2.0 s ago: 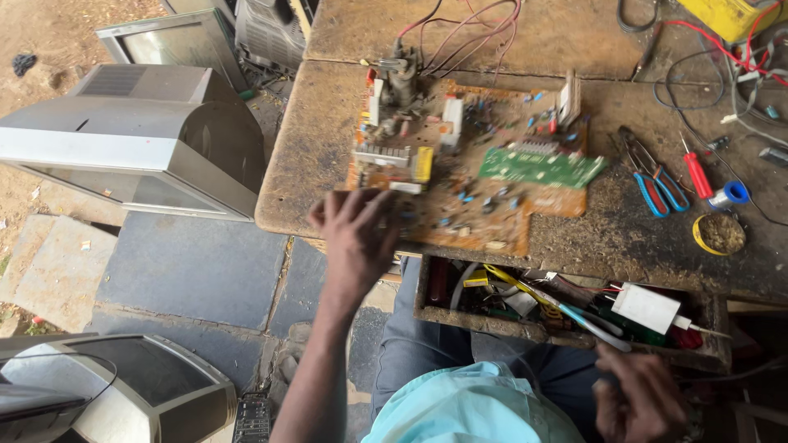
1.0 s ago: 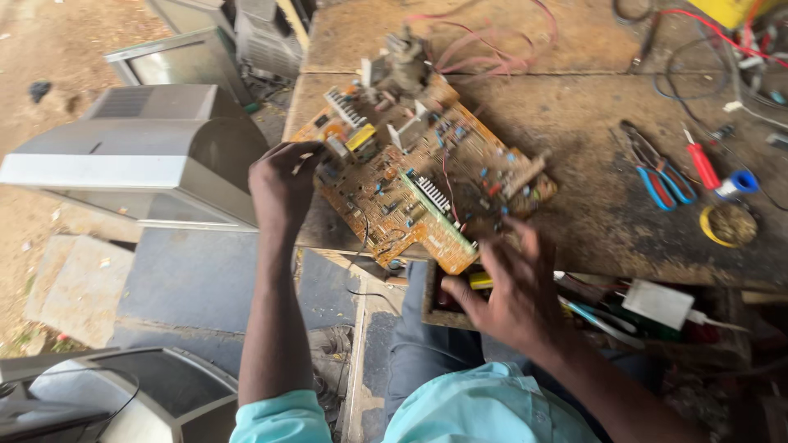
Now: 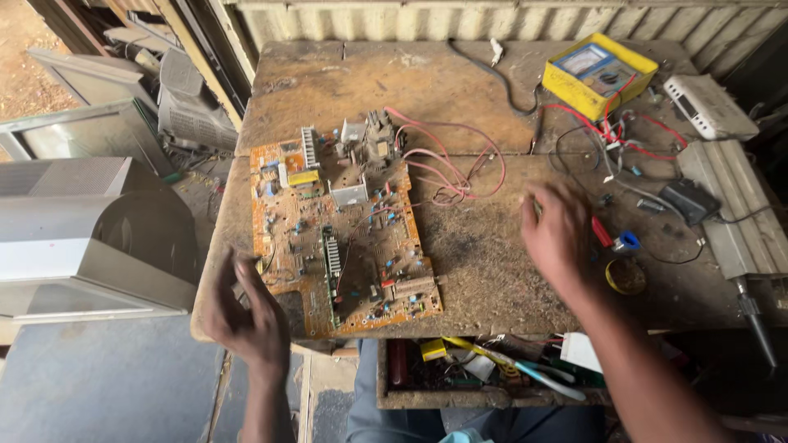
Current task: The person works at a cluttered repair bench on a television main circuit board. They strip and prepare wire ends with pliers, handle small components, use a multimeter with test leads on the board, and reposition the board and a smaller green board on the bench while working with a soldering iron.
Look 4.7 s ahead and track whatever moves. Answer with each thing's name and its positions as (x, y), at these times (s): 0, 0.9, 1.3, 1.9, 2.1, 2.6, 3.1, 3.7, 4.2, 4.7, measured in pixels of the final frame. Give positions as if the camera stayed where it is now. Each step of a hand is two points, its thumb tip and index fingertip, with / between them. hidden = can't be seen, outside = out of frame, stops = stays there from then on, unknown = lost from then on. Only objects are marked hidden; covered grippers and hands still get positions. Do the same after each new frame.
thin red wire: (363, 221) (464, 229) (492, 304) (483, 300) (474, 299) (494, 337) (481, 329) (479, 323) (500, 319) (458, 317)
left hand: (245, 261)/(230, 246) (247, 271)/(253, 265) (277, 349)/(274, 336) (505, 331)/(500, 310) (485, 316)/(484, 304) (457, 313)/(460, 307) (463, 309)/(469, 304) (474, 325)/(474, 321) (474, 329)/(473, 321) (462, 330)/(436, 295)
right hand: (524, 194)/(528, 184) (574, 287)/(573, 277) (585, 397)/(567, 391) (572, 405)/(559, 406) (561, 405)/(549, 405) (587, 433)/(570, 425) outside outside/(553, 442) (624, 411)/(612, 405) outside/(565, 440)

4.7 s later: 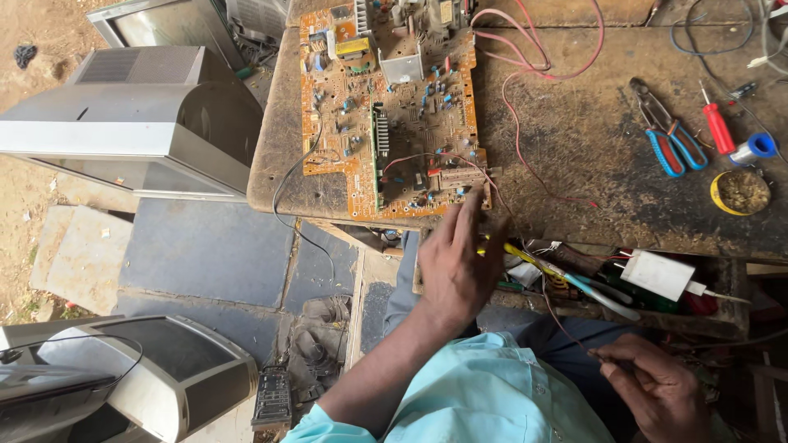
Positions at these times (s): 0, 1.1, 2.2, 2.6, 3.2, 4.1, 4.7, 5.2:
pliers with blue and red handles: (666, 129) (666, 129) (666, 129) (666, 129) (666, 129) (636, 110) (636, 137) (541, 217)
thin red wire: (505, 215) (389, 268) (367, 254) (373, 251) (372, 238) (341, 146) (368, 155) (372, 141)
left hand: (504, 224)/(481, 183) (390, 159)/(357, 154) (364, 169)/(340, 184) (369, 163)/(346, 173) (383, 142)/(360, 142) (376, 116)/(375, 101) (382, 123)/(379, 115) (384, 122)/(380, 106)
right hand: (609, 366)/(601, 353) (585, 87)/(595, 60) outside (515, 17)/outside (710, 149)/(709, 129) (618, 142)/(648, 107) (628, 185)/(613, 172) (553, 222)/(541, 218)

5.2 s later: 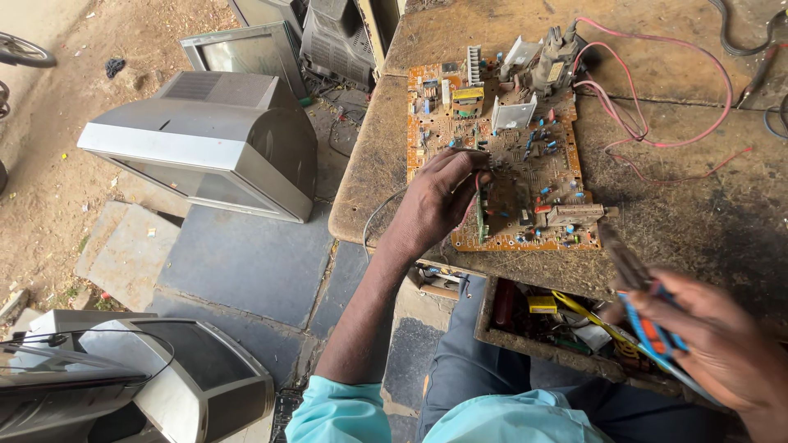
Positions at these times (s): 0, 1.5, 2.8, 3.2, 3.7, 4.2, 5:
pliers with blue and red handles: (643, 295) (513, 224) (509, 227) (510, 227) (542, 244) (692, 346) (722, 379)
thin red wire: (472, 197) (460, 203) (458, 211) (457, 211) (458, 212) (599, 379) (641, 394)
left hand: (486, 180)/(485, 166) (479, 183)/(478, 168) (477, 181)/(479, 169) (475, 180)/(479, 168) (479, 177)/(485, 162) (588, 381)/(619, 354) (613, 422)/(647, 413)
right hand: (639, 298)/(621, 289) (514, 240)/(528, 228) (510, 243)/(519, 220) (509, 243)/(517, 228) (544, 271)/(554, 256) (640, 362)/(647, 338) (660, 395)/(679, 372)

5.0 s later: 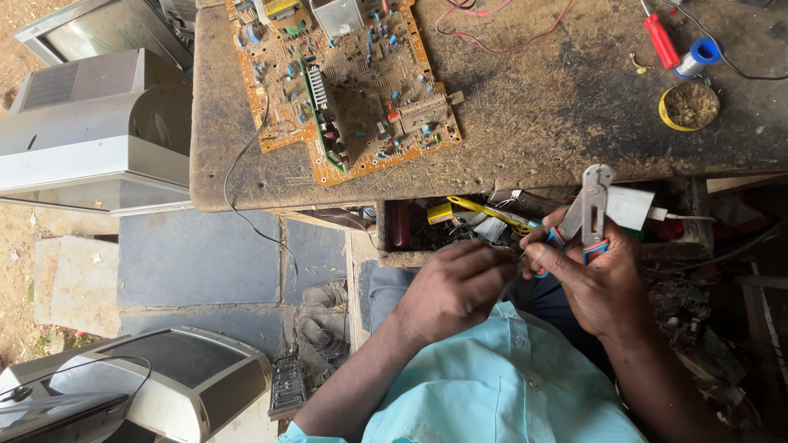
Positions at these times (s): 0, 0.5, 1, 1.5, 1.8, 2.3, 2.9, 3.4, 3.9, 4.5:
orange TV main circuit board: (342, 71) (342, 71) (342, 71) (342, 71) (342, 71) (342, 71) (342, 71) (350, 66) (328, 30) (311, 1)
pliers with blue and red handles: (585, 219) (593, 231) (602, 231) (606, 205) (614, 186) (600, 201) (539, 253) (586, 172) (590, 122) (574, 99)
thin red wire: (517, 256) (519, 257) (523, 257) (523, 234) (522, 212) (510, 209) (478, 219) (384, 153) (421, 119) (468, 76)
left hand: (496, 288)/(516, 270) (515, 267)/(522, 258) (516, 266)/(524, 263) (511, 244)/(520, 241) (510, 223)/(517, 221) (502, 207)/(512, 200) (467, 200)/(471, 195) (409, 163)/(391, 165) (362, 132)/(351, 114) (467, 85)/(475, 83)
right hand: (537, 252)/(549, 225) (535, 257)/(550, 237) (539, 260)/(558, 230) (542, 237)/(562, 203) (540, 217)/(565, 183) (533, 214)/(551, 194) (485, 239)/(506, 228) (526, 173)/(550, 157) (546, 121)/(568, 102) (553, 104)/(566, 75)

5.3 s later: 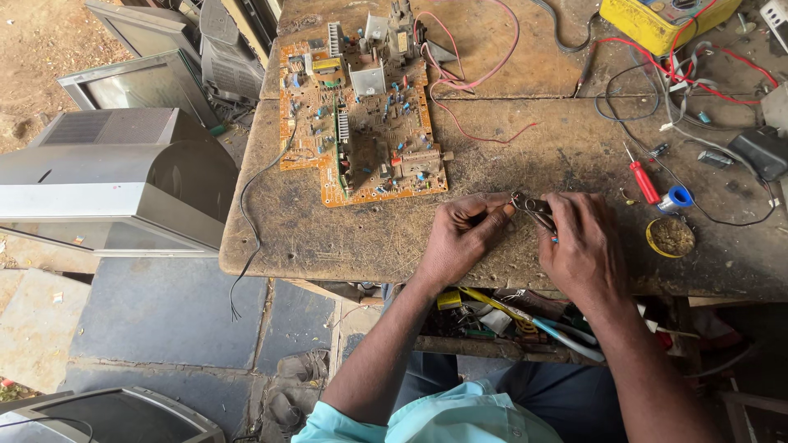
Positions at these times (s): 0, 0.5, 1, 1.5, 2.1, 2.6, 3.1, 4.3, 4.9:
pliers with blue and red handles: (537, 213) (537, 215) (537, 215) (535, 213) (554, 223) (610, 212) (592, 200) (525, 210) (523, 211)
thin red wire: (507, 204) (508, 205) (509, 204) (503, 208) (414, 266) (478, 188) (495, 211) (495, 202) (494, 202)
left hand: (507, 215)/(514, 205) (505, 214)/(514, 206) (511, 213)/(517, 202) (535, 227)/(501, 216) (523, 221)/(483, 235) (484, 200)/(486, 201) (493, 206)/(485, 210) (488, 204)/(496, 196) (487, 204)/(495, 195)
right hand: (545, 226)/(550, 195) (547, 227)/(554, 216) (544, 230)/(555, 221) (544, 228)/(550, 217) (551, 219)/(559, 211) (617, 187)/(601, 193) (561, 214)/(564, 198) (534, 229)/(538, 194) (535, 230)/(541, 206)

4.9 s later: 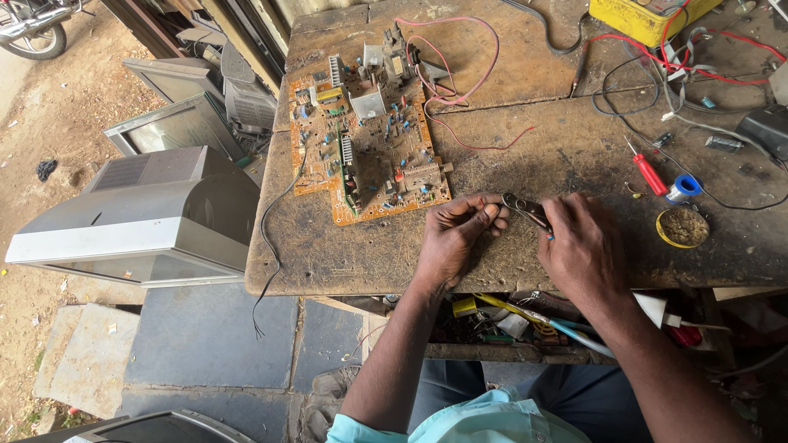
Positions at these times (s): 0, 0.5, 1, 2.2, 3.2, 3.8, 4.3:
pliers with blue and red handles: (531, 213) (528, 214) (525, 225) (581, 188) (572, 194) (545, 180) (545, 180)
thin red wire: (500, 207) (499, 206) (491, 211) (483, 192) (505, 199) (525, 190) (526, 203)
left hand: (493, 209)/(501, 200) (492, 208)/(502, 199) (525, 225)/(492, 226) (487, 204)/(491, 181) (507, 209)/(511, 198) (522, 199)/(530, 194) (528, 213)/(535, 206)
right hand: (545, 230)/(547, 206) (544, 229)/(548, 210) (531, 234)/(548, 227) (576, 184)/(592, 175) (553, 199)/(576, 176) (544, 206)/(564, 158) (544, 215)/(541, 196)

